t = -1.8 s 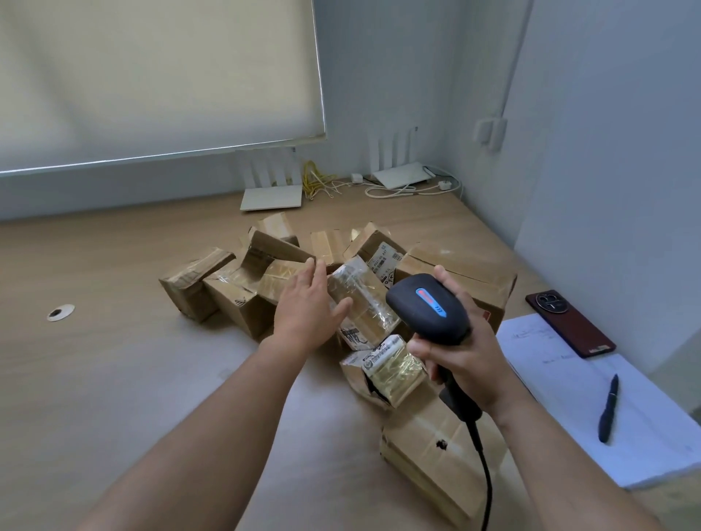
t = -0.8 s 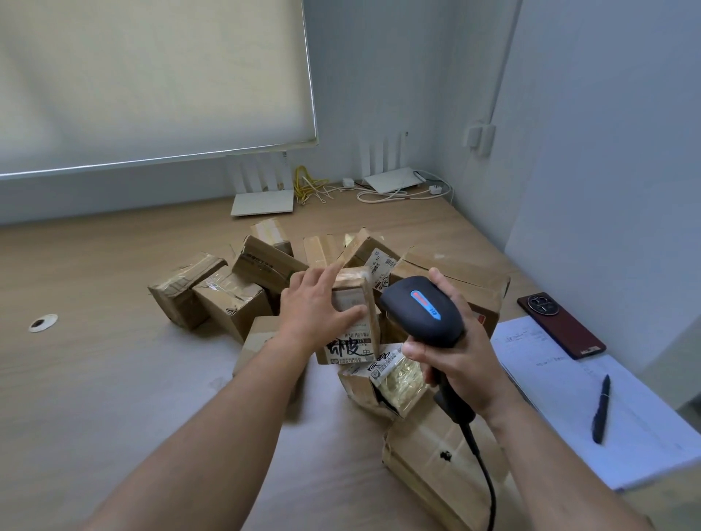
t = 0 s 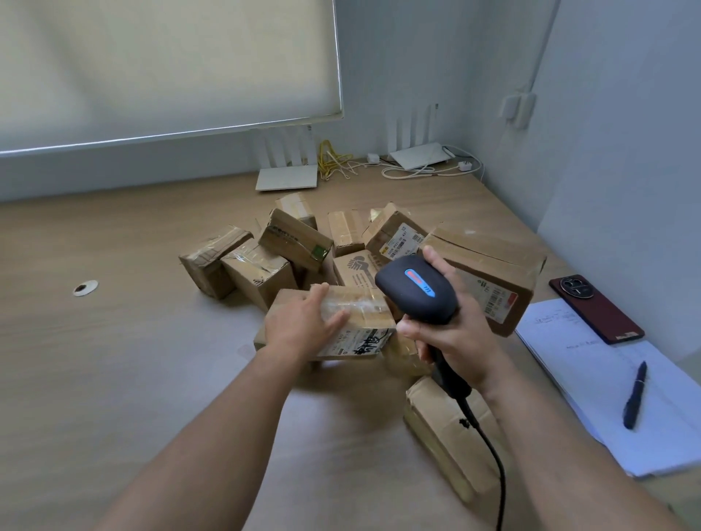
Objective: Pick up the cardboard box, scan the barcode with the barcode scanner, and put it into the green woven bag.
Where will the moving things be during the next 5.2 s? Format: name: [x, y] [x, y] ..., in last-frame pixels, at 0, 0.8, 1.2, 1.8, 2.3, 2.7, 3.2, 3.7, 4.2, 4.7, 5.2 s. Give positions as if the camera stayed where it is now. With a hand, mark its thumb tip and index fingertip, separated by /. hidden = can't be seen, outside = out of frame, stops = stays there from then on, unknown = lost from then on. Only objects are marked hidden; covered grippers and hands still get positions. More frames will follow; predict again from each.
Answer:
black barcode scanner: [421, 299] [418, 342] [372, 408] [275, 433] [90, 491] outside outside outside outside hidden hidden
cardboard box with marker-scribbled white label: [340, 323] [316, 362] [270, 433] [229, 432] [89, 381] [38, 377] [20, 388] outside outside outside hidden
left hand: [348, 304]/[325, 277] [321, 366]/[305, 326] [269, 446]/[245, 417] [211, 476]/[192, 401] [59, 436]/[21, 380] outside outside outside outside unknown
right hand: [394, 329]/[418, 249] [392, 383]/[412, 284] [347, 455]/[358, 349] [251, 486]/[261, 366] outside/[79, 413] outside outside outside outside unknown

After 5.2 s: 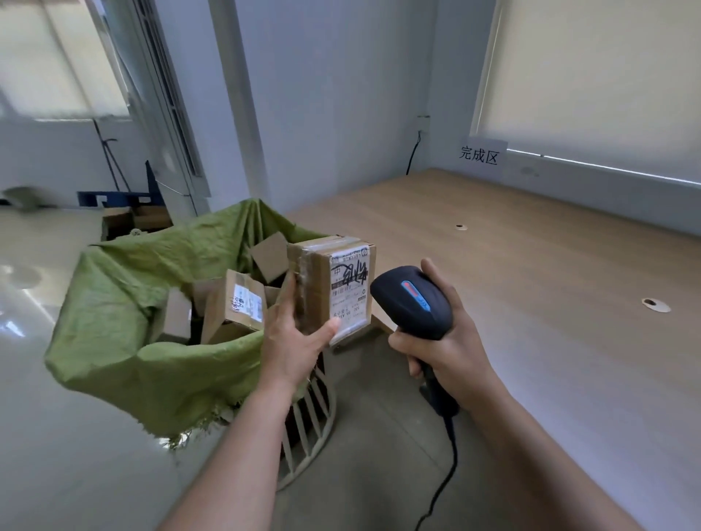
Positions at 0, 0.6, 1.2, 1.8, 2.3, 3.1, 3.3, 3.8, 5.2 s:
black barcode scanner: [416, 311] [328, 252] [290, 216] [335, 225] [474, 289] outside outside outside outside
cardboard box with marker-scribbled white label: [333, 288] [263, 258] [226, 235] [228, 257] stops
left hand: [336, 316]/[293, 269] [268, 267]/[226, 236] [225, 239]/[195, 209] [291, 220]/[284, 197] [412, 272]/[413, 239] outside outside outside outside
right hand: [388, 343]/[417, 261] [313, 276]/[324, 219] [279, 236]/[291, 188] [318, 245]/[341, 199] [444, 307]/[489, 252] outside outside outside outside

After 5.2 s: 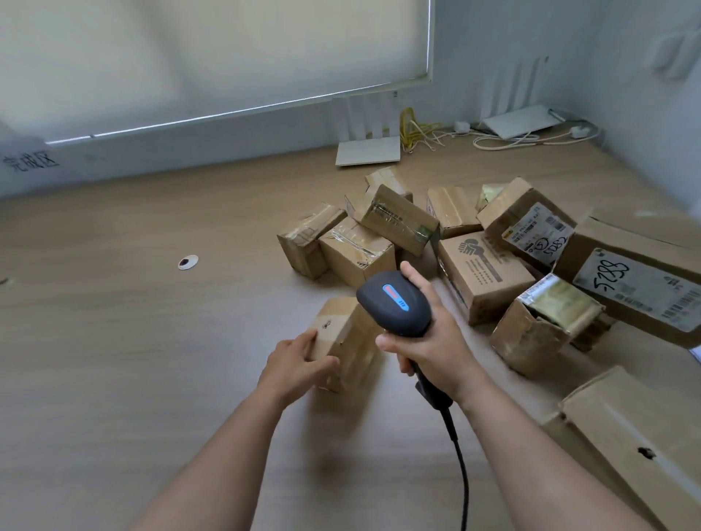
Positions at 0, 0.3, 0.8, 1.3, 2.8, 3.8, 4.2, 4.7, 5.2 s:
black barcode scanner: [398, 312] [367, 313] [347, 317] [274, 335] [163, 403] hidden outside outside hidden
small cardboard box with torn white and yellow label: [342, 343] [308, 342] [286, 347] [202, 315] [60, 422] outside outside hidden hidden
left hand: [340, 361]/[317, 331] [283, 343]/[289, 321] [284, 371]/[264, 318] [221, 355]/[174, 300] [92, 457]/outside unknown
right hand: [377, 342]/[397, 264] [347, 345]/[364, 265] [325, 355]/[343, 266] [255, 382]/[265, 284] [151, 462]/[134, 339] unknown

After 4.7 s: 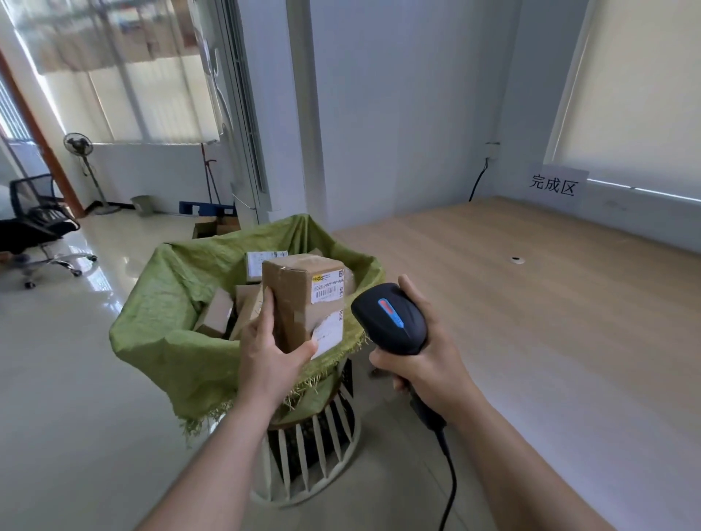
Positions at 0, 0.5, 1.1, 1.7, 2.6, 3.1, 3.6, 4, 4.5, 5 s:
black barcode scanner: [394, 326] [314, 276] [343, 289] [542, 409] hidden hidden hidden hidden outside outside
small cardboard box with torn white and yellow label: [306, 304] [231, 264] [197, 304] hidden hidden hidden hidden hidden hidden hidden
left hand: [315, 339]/[263, 284] [239, 289]/[197, 247] [290, 278]/[285, 244] [445, 352]/[447, 295] outside outside outside outside outside outside
right hand: [371, 358]/[398, 278] [297, 303]/[318, 237] [325, 313]/[351, 253] [490, 434]/[571, 348] unknown

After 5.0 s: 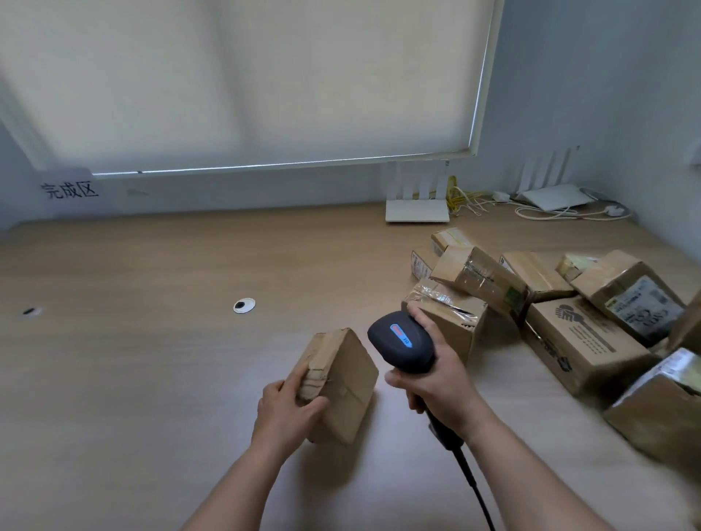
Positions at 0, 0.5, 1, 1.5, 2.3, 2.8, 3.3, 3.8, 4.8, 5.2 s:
black barcode scanner: [405, 349] [399, 361] [393, 359] [388, 361] [360, 368] [325, 371] [322, 355] [277, 417] outside hidden
taped cardboard box with white and blue label: [336, 385] [303, 385] [333, 389] [316, 381] [270, 344] [258, 333] [267, 321] [218, 361] outside hidden
left hand: [325, 400]/[314, 363] [327, 405]/[292, 369] [319, 400]/[305, 359] [321, 402]/[293, 364] [263, 388]/[237, 333] [255, 378]/[212, 323] [260, 363]/[222, 308] [219, 420]/[165, 354] outside unknown
right hand: [387, 379]/[402, 305] [382, 393]/[392, 315] [375, 393]/[388, 313] [369, 394]/[381, 314] [331, 405]/[355, 319] [295, 420]/[318, 322] [294, 393]/[324, 306] [246, 465]/[274, 350] outside unknown

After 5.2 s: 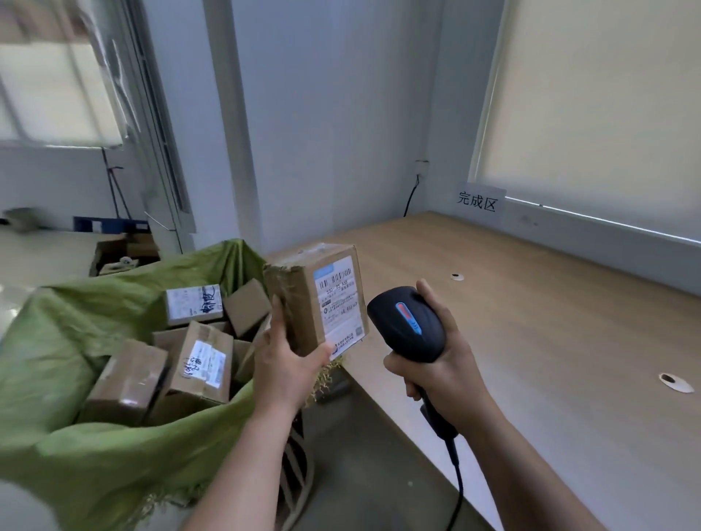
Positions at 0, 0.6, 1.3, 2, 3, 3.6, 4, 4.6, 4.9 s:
black barcode scanner: [410, 332] [349, 299] [670, 444] outside hidden outside outside outside outside
taped cardboard box with white and blue label: [318, 303] [216, 297] hidden hidden hidden hidden hidden hidden hidden
left hand: [334, 341]/[278, 290] [275, 301]/[257, 269] [518, 406]/[498, 356] outside outside outside outside outside outside
right hand: [385, 365]/[412, 281] [329, 324]/[355, 262] [626, 470]/[677, 380] outside unknown

